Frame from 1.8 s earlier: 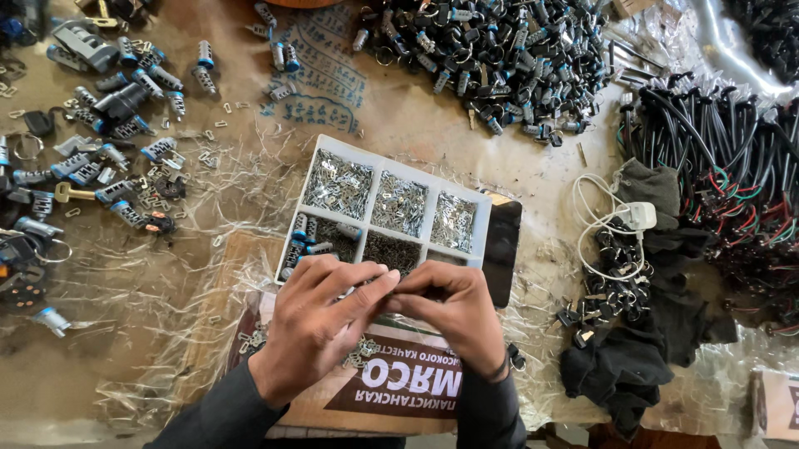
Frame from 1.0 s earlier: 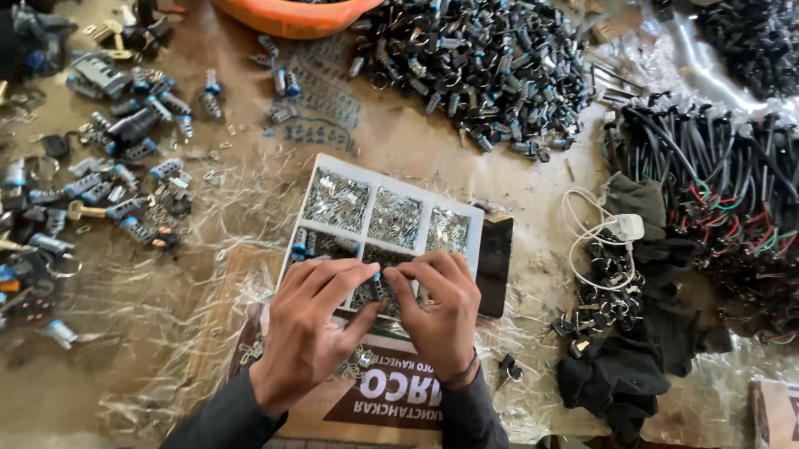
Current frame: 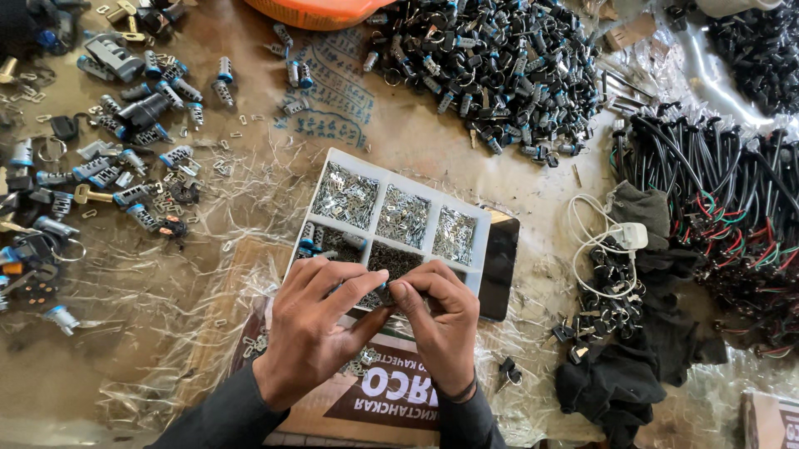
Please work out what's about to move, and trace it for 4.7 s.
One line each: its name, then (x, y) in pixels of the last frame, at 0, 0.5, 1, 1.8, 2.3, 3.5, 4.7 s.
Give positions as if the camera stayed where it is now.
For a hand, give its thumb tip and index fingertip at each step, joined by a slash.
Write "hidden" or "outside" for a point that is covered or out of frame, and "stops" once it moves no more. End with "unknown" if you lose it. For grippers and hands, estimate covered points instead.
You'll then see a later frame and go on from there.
grey lock cylinder with blue cap: (383, 293) (377, 295) (383, 291) (385, 291) (382, 290) (382, 297) (335, 393)
left hand: (387, 309)/(382, 274) (381, 307)/(382, 272) (382, 306)/(384, 272) (382, 310)/(386, 272) (377, 305)/(385, 267) (373, 319)/(381, 280) (331, 421)/(333, 357)
right hand: (395, 285)/(396, 286) (384, 294)/(393, 283) (392, 296)/(393, 284) (397, 293)/(399, 289) (386, 295)/(396, 287) (385, 307)/(394, 298) (335, 439)/(368, 387)

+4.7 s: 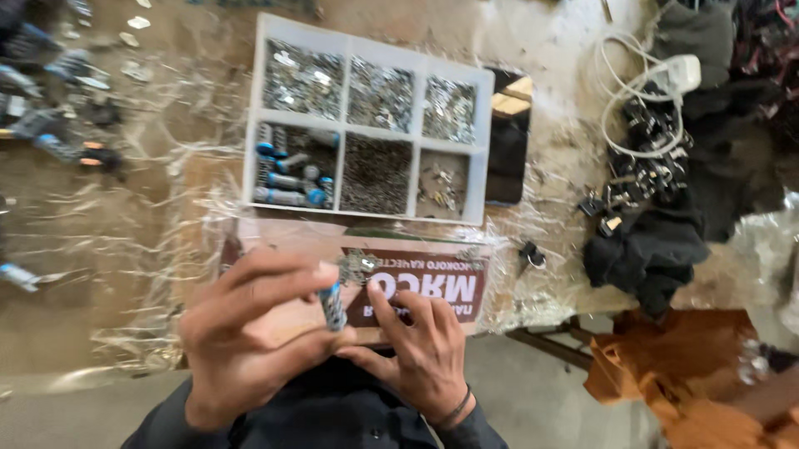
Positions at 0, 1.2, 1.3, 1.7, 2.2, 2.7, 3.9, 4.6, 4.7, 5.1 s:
grey lock cylinder with blue cap: (332, 307) (399, 357) (398, 359) (397, 354) (278, 319) (300, 334) (392, 356) stops
left hand: (336, 334)/(321, 271) (394, 383)/(403, 334) (393, 377)/(404, 334) (390, 371)/(407, 331) (287, 345)/(264, 295) (301, 355)/(291, 308) (383, 378)/(395, 330) (398, 378)/(406, 334) (391, 381)/(404, 340) (380, 357)/(397, 340)
right hand: (357, 346)/(379, 295) (410, 350)/(422, 347) (406, 353)/(418, 348) (405, 350)/(416, 346) (304, 327)/(308, 295) (328, 363)/(323, 345) (403, 360)/(407, 352) (406, 358)/(409, 330) (407, 364)/(412, 334) (398, 366)/(407, 339)

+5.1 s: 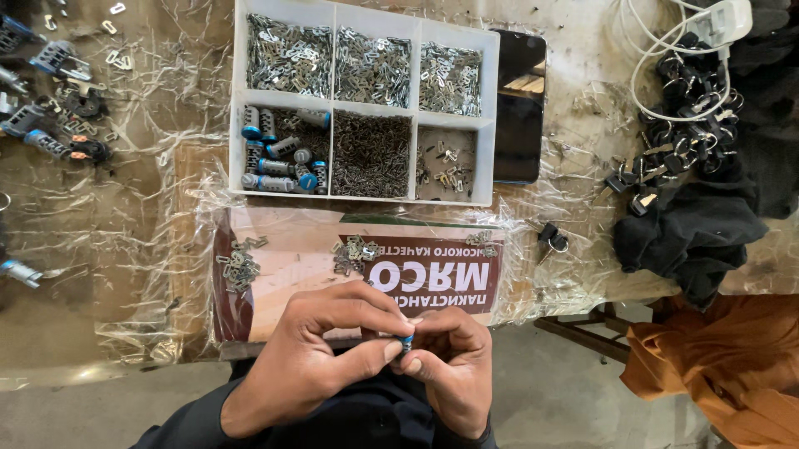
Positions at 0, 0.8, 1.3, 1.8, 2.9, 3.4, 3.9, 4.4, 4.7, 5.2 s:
grey lock cylinder with blue cap: (406, 345) (395, 355) (379, 362) (341, 339) (397, 350) (405, 347) (404, 349) (407, 343) (404, 342) (355, 273)
left hand: (384, 350)/(402, 331) (395, 366)/(397, 332) (379, 376)/(375, 342) (345, 352)/(330, 313) (391, 363)/(399, 327) (397, 362)/(408, 326) (404, 374)/(408, 329) (400, 365)/(404, 322) (403, 361)/(407, 321) (362, 296)/(344, 250)
right hand: (408, 358)/(417, 330) (398, 361)/(405, 335) (400, 382)/(395, 336) (370, 360)/(361, 336) (406, 357)/(415, 348) (407, 355)/(423, 327) (422, 349)/(422, 328) (444, 342)/(418, 321) (414, 343)/(416, 322) (394, 203)/(404, 180)

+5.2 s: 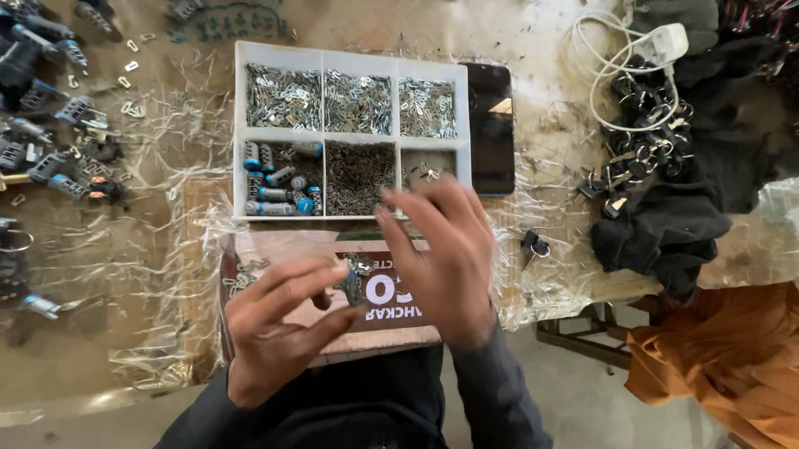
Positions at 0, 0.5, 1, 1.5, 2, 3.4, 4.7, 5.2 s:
grey lock cylinder with blue cap: (352, 287) (357, 288) (373, 297) (369, 299) (375, 307) (352, 291) (370, 309) (370, 314)
black-headed keys on a ring: (534, 244) (534, 244) (534, 244) (534, 244) (534, 244) (396, 298) (399, 308) (453, 311)
left hand: (360, 309)/(341, 266) (360, 307)/(344, 269) (372, 305)/(354, 273) (369, 312)/(359, 281) (380, 331)/(363, 288) (337, 303)/(349, 286) (371, 324)/(375, 291) (343, 306)/(342, 289)
right hand: (384, 220)/(392, 199) (363, 164)/(361, 152) (390, 296)/(389, 289) (377, 308)/(385, 299) (381, 314)/(387, 294) (389, 310)/(397, 288) (399, 324)/(395, 303) (455, 299)/(460, 278)

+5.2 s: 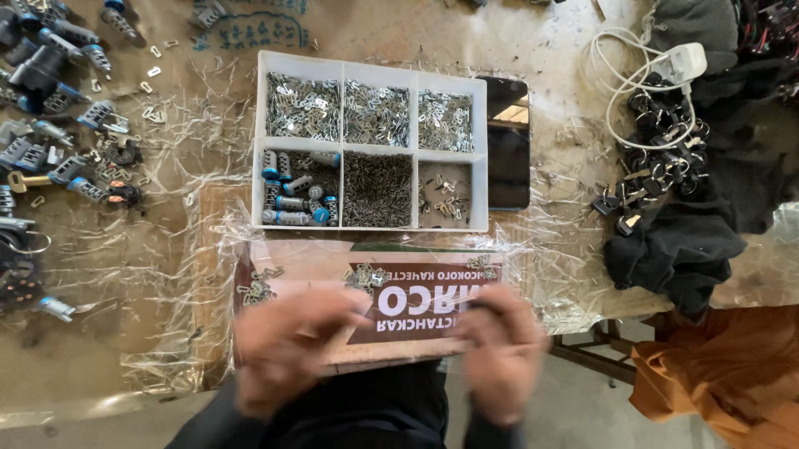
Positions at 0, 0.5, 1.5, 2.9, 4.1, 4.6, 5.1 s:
grey lock cylinder with blue cap: (381, 325) (381, 331) (323, 354) (391, 378) (299, 352) (295, 351) (334, 362)
black-headed keys on a ring: (464, 324) (447, 295) (466, 301) stops
left hand: (354, 316)/(355, 299) (388, 339)/(384, 313) (336, 374)/(321, 331) (386, 397)/(390, 355) (313, 371)/(287, 330) (311, 371)/(285, 330) (346, 382)/(328, 337)
right hand: (466, 312)/(472, 291) (442, 300)/(453, 282) (376, 347)/(392, 316) (402, 380)/(409, 362) (310, 365)/(327, 301) (335, 371)/(337, 329) (354, 373)/(343, 356)

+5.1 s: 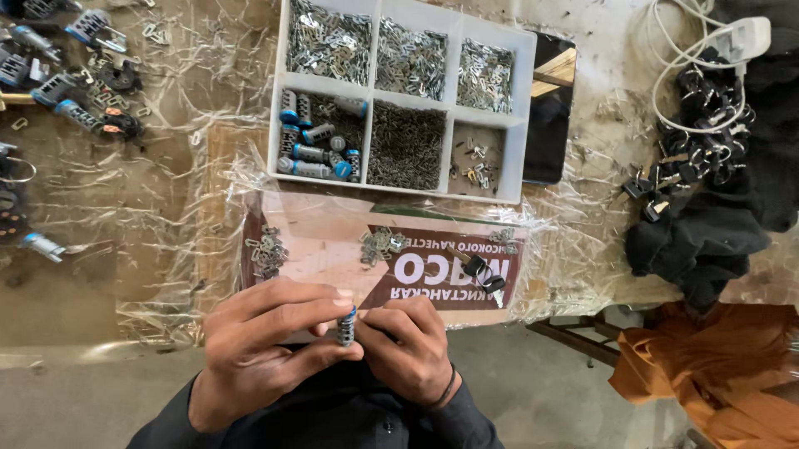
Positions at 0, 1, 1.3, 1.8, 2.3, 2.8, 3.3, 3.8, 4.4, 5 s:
grey lock cylinder with blue cap: (346, 327) (357, 340) (398, 350) (408, 350) (419, 351) (410, 334) (419, 334) (425, 340) stops
left hand: (356, 348)/(343, 300) (366, 363)/(353, 316) (400, 378)/(399, 329) (410, 379)/(407, 325) (417, 367)/(425, 328) (415, 360)/(412, 308) (423, 362)/(424, 312) (424, 370)/(428, 320) (419, 368)/(417, 322) (412, 352)/(417, 321)
right hand: (359, 338)/(351, 320) (374, 353)/(374, 338) (452, 351)/(454, 340) (420, 347)/(438, 341) (427, 349)/(439, 328) (511, 266)/(522, 251) (523, 259)/(531, 255) (467, 375)/(480, 360) (445, 362)/(454, 349) (427, 354)/(435, 345)

